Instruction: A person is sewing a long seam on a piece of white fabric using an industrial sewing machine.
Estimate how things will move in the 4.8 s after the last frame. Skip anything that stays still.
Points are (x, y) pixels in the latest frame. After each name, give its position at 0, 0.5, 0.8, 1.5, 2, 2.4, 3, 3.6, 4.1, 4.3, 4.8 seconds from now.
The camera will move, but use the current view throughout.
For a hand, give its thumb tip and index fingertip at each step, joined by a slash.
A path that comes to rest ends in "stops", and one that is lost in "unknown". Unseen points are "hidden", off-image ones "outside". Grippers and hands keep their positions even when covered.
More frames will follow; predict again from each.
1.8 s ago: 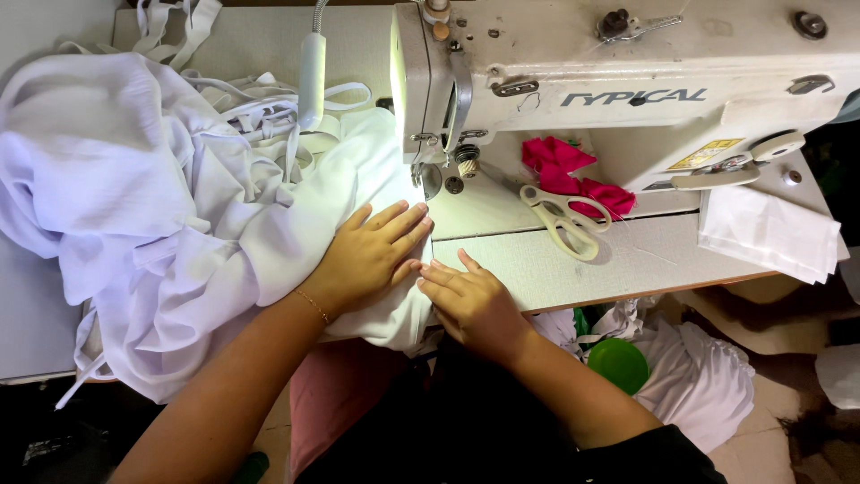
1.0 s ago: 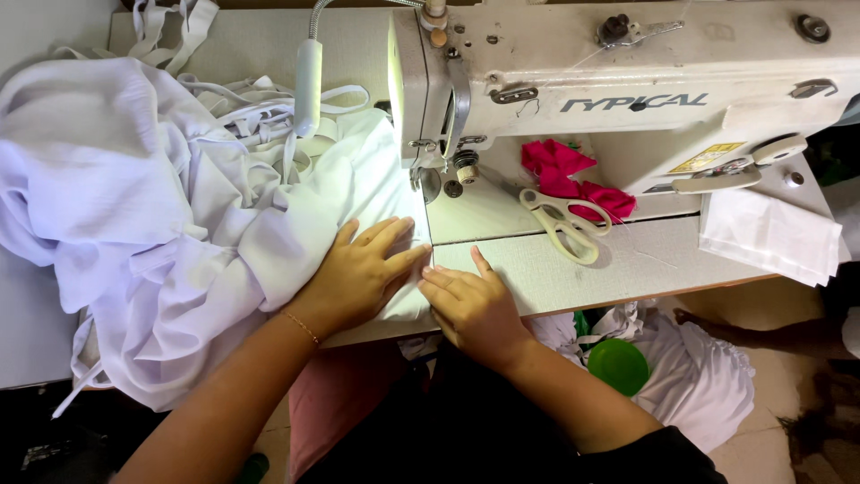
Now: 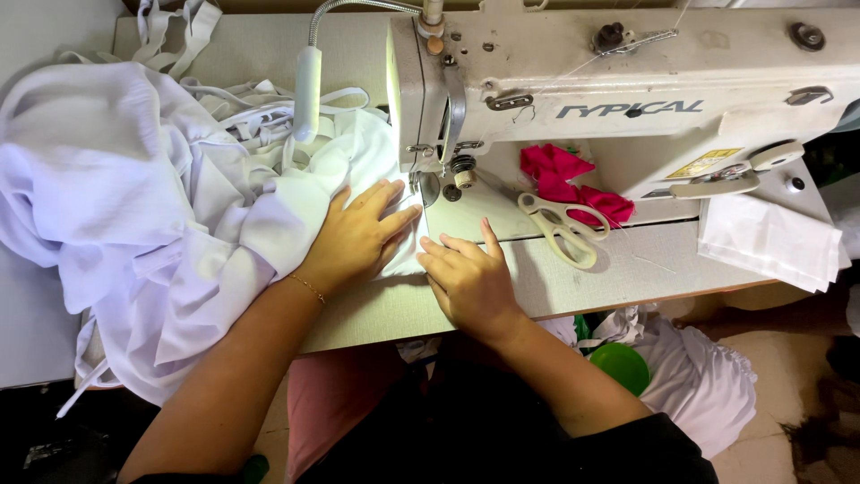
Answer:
white fabric garment: (228, 226) (224, 224) (226, 223) (218, 218) (215, 216) stops
sewing machine reverse lever: (714, 188) (714, 188) (714, 188) (714, 188) (714, 188) (717, 184) (688, 206) (712, 183) (685, 202) (685, 205) (713, 186)
left hand: (400, 237)/(415, 212) (401, 227)/(417, 204) (399, 226)/(417, 204) (415, 204)/(400, 154) (421, 203)/(408, 169) (424, 209)/(414, 162) (423, 210)/(413, 158) (424, 222)/(406, 178) (419, 217)/(411, 162) stops
right hand: (425, 268)/(419, 260) (428, 261)/(421, 252) (428, 259)/(421, 251) (412, 260)/(411, 253) (415, 265)/(411, 258) (668, 209)/(708, 178) (644, 213)/(650, 205) (640, 215)/(678, 180) (647, 221)/(671, 191) (631, 223)/(651, 200) (625, 212)/(660, 180)

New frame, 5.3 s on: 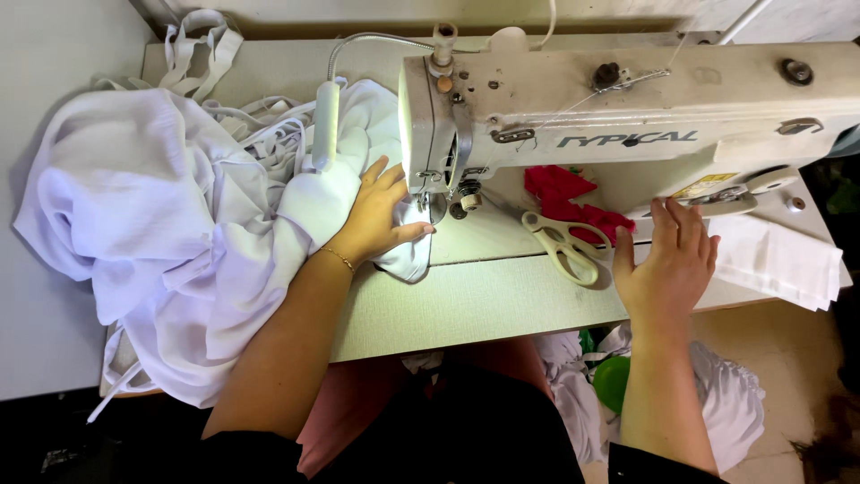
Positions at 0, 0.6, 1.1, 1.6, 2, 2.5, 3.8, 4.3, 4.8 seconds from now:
white fabric garment: (231, 234) (234, 237) (233, 239) (220, 236) (219, 229) (213, 233) (206, 230) stops
cream-handled scissors: (543, 231) (543, 231) (543, 231) (543, 231) (543, 231) (543, 231) (531, 317) (445, 305) (440, 305)
gray sewing machine handwheel: (847, 140) outside outside outside outside outside hidden hidden hidden
left hand: (430, 233)/(412, 200) (428, 234)/(414, 195) (430, 235)/(413, 200) (410, 220)/(402, 207) (397, 226)/(397, 215) (377, 234)/(371, 234) (337, 233)/(337, 244) (350, 243)/(336, 256) (349, 243)/(334, 255)
right hand: (627, 229)/(657, 204) outside outside outside outside/(839, 85) outside (539, 351)/(521, 291) (445, 341)/(437, 302) (450, 338)/(444, 290)

